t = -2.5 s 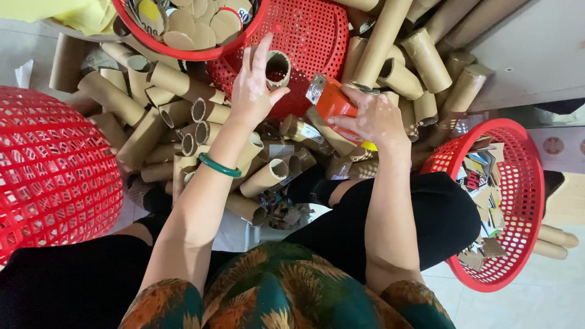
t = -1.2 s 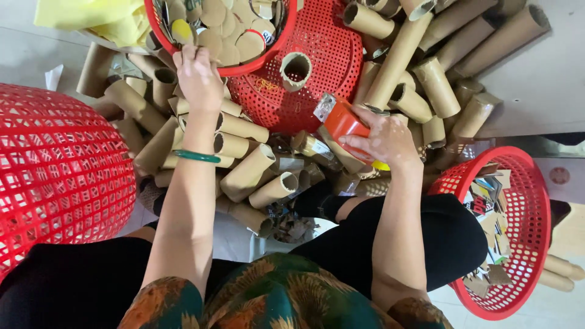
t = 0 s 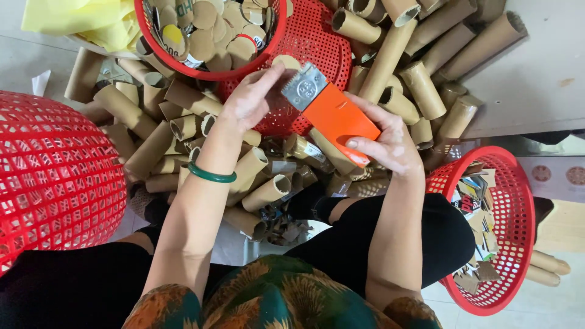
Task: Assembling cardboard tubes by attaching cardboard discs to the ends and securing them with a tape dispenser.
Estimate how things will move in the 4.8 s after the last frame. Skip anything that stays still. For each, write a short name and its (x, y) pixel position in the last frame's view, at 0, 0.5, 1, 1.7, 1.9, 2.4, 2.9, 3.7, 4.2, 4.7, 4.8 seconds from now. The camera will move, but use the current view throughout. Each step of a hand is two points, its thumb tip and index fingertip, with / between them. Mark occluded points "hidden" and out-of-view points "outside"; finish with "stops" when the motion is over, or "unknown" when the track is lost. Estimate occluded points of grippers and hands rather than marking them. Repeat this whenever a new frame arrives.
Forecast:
orange tape dispenser: (335, 117) (360, 131) (330, 122) (345, 110) (346, 111) (335, 125) (333, 121) (342, 120) (337, 126) (338, 134) (333, 135)
short cardboard tube: (284, 77) (284, 77) (284, 77) (293, 77) (296, 84) (296, 84) (296, 84) (306, 76) (305, 72) (301, 26) hidden
round cardboard disc: (286, 67) (286, 67) (286, 67) (295, 72) (297, 77) (297, 77) (297, 77) (309, 69) (310, 62) hidden hidden
left hand: (280, 67)/(294, 73) (258, 48)/(258, 49) (284, 67)/(285, 58) (297, 96)/(290, 50) (297, 102)/(284, 41) (285, 74)/(286, 70) (282, 66)/(286, 64) (321, 67)/(313, 55) (311, 89)/(289, 67) (304, 45)/(301, 49) (312, 44)/(305, 40)
right hand: (347, 144)/(347, 99) (367, 149)/(375, 112) (328, 133)/(340, 105) (339, 127)/(360, 94) (346, 127)/(363, 96) (348, 154)/(344, 111) (334, 132)/(347, 108) (322, 137)/(339, 104) (328, 142)/(345, 111) (330, 151)/(346, 118) (327, 152)/(343, 122)

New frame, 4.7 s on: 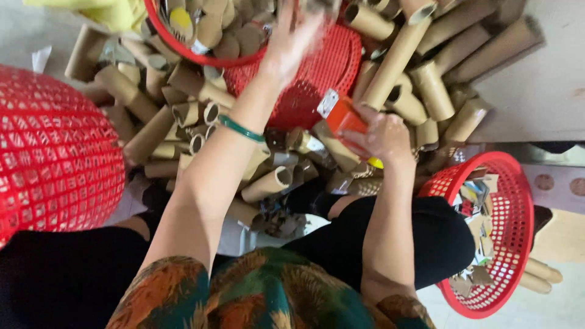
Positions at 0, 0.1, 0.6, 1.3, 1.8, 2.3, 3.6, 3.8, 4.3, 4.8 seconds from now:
orange tape dispenser: (346, 122) (342, 124) (345, 128) (344, 126) (344, 127) (342, 126) (338, 114) (336, 116) (358, 122) (333, 105)
short cardboard tube: (267, 185) (267, 185) (269, 177) (293, 67) stops
round cardboard disc: hidden hidden hidden hidden hidden (287, 54) (298, 61) stops
left hand: (318, 30)/(315, 34) (327, 29)/(319, 25) (285, 172)/(286, 151) (302, 89)/(287, 32) (224, 48)/(216, 24) (269, 47)/(269, 41) (291, 61)/(305, 68) (294, 72)/(305, 71) (273, 38)/(274, 37) (281, 58)/(283, 45)
right hand: (338, 139)/(356, 107) (336, 140)/(353, 111) (339, 138)/(352, 108) (337, 140)/(351, 108) (338, 139)/(348, 109) (338, 140)/(350, 107) (350, 142)/(350, 98) (347, 145)/(347, 101) (356, 132)/(366, 102) (330, 118)/(343, 94)

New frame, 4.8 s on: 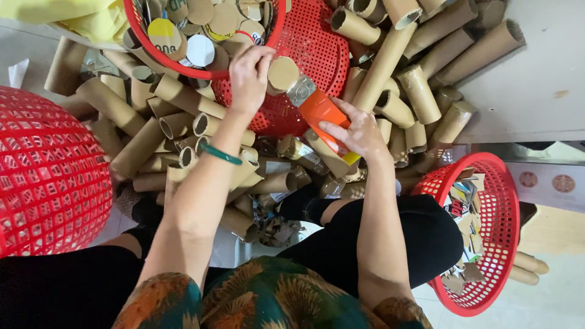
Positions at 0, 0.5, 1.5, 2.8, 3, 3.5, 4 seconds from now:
orange tape dispenser: (322, 113) (332, 108) (322, 78) (347, 80) (333, 97) (337, 116) (342, 114)
short cardboard tube: (280, 79) (284, 83) hidden (286, 48) (284, 51) outside hidden
short cardboard tube: (272, 182) (272, 182) (272, 182) (272, 182) (272, 182) (272, 182) (277, 169)
round cardboard disc: (283, 72) (288, 78) hidden (287, 38) (284, 39) hidden hidden
left hand: (267, 67)/(269, 54) (294, 87)/(281, 53) (243, 52)/(252, 51) (307, 56)/(293, 41) (305, 62)/(279, 40) (301, 20)/outside (277, 183)/(284, 155)
right hand: (320, 127)/(331, 102) (323, 123)/(339, 83) (349, 95)/(328, 54) (324, 114)/(327, 74) (323, 122)/(329, 83) (343, 134)/(348, 100) (345, 133)/(352, 98)

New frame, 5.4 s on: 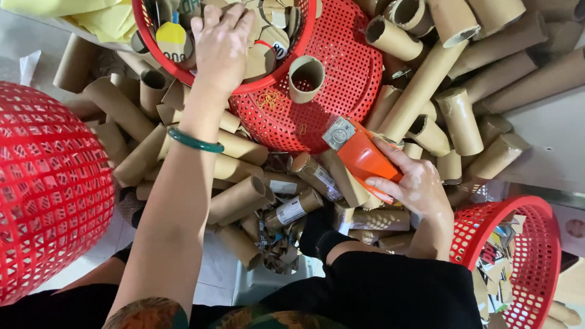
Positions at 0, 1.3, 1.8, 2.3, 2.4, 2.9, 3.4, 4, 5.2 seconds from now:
orange tape dispenser: (364, 157) (365, 158) (352, 157) (370, 125) (363, 123) (365, 140) (377, 135) (377, 159) (378, 129)
short cardboard tube: (305, 80) (305, 80) (305, 80) (305, 80) (305, 80) (310, 104) (313, 97) (317, 93) (317, 93)
round cardboard disc: hidden (307, 75) (308, 78) (308, 78) (308, 78) (313, 99) (317, 92) (321, 88) (321, 88)
left hand: (243, 43)/(247, 15) (312, 100)/(307, 22) (298, 114)/(304, 108) (286, 65)/(287, 61) (285, 79)/(292, 71) (337, 111)/(304, 76) (321, 113)/(308, 65) (317, 128)/(294, 54) (301, 78)/(298, 57)
right hand: (367, 182)/(379, 141) (373, 185)/(384, 141) (372, 193)/(373, 141) (376, 143)/(382, 107) (367, 140)/(371, 106) (364, 154)/(370, 119) (373, 158)/(392, 120) (389, 187)/(398, 144) (383, 145)/(390, 114)

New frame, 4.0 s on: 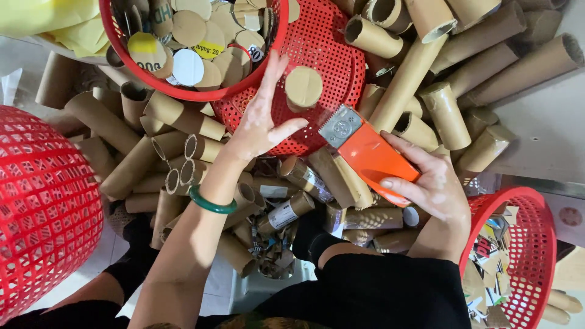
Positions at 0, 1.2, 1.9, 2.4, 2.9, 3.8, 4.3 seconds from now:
orange tape dispenser: (368, 155) (368, 125) (361, 143) (356, 147) (330, 153) (352, 157) (353, 155)
short cardboard tube: (303, 91) (303, 91) (306, 93) (298, 18) hidden hidden hidden
short cardboard tube: (216, 152) (216, 152) (216, 152) (216, 152) (204, 148) (300, 67) (300, 67)
left hand: (306, 127)/(278, 55) (288, 78)/(284, 57) (328, 95)/(296, 67) (327, 29)/outside (218, 144)/(208, 136) (279, 84)/(269, 23) (236, 42)/(231, 40)
right hand: (382, 183)/(388, 139) (373, 141)/(379, 109) (352, 165)/(366, 124) (355, 174)/(364, 128) (333, 174)/(336, 130) (354, 183)/(362, 140) (356, 182)/(364, 137)

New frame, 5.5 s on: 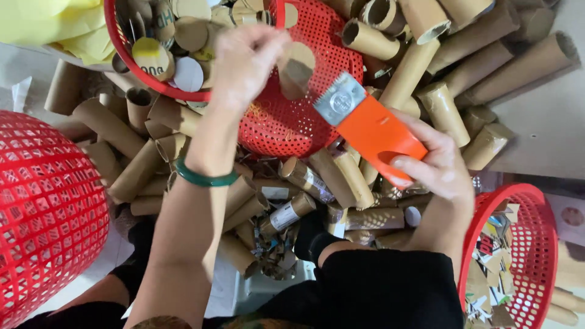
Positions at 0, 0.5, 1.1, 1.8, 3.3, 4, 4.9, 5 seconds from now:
orange tape dispenser: (373, 130) (348, 127) (346, 124) (373, 121) (359, 132) (368, 128) (354, 159) (352, 158)
short cardboard tube: (295, 70) (295, 70) (300, 85) (300, 86) (305, 101) (310, 98) (309, 57) (327, 19)
round cardboard disc: (296, 60) (296, 60) (302, 78) (303, 80) (310, 96) (314, 93) hidden hidden
left hand: (288, 50)/(288, 56) (283, 65)/(285, 60) (324, 83)/(291, 63) (312, 97)/(290, 58) (279, 89)/(281, 73) (321, 94)/(320, 83) (323, 105)/(306, 75) (321, 62)/(285, 9)
right hand: (393, 163)/(394, 117) (352, 140)/(359, 111) (344, 147)/(355, 113) (354, 154)/(367, 111) (364, 146)/(365, 114) (339, 161)/(352, 122) (350, 188)/(360, 144) (350, 188)/(356, 142)

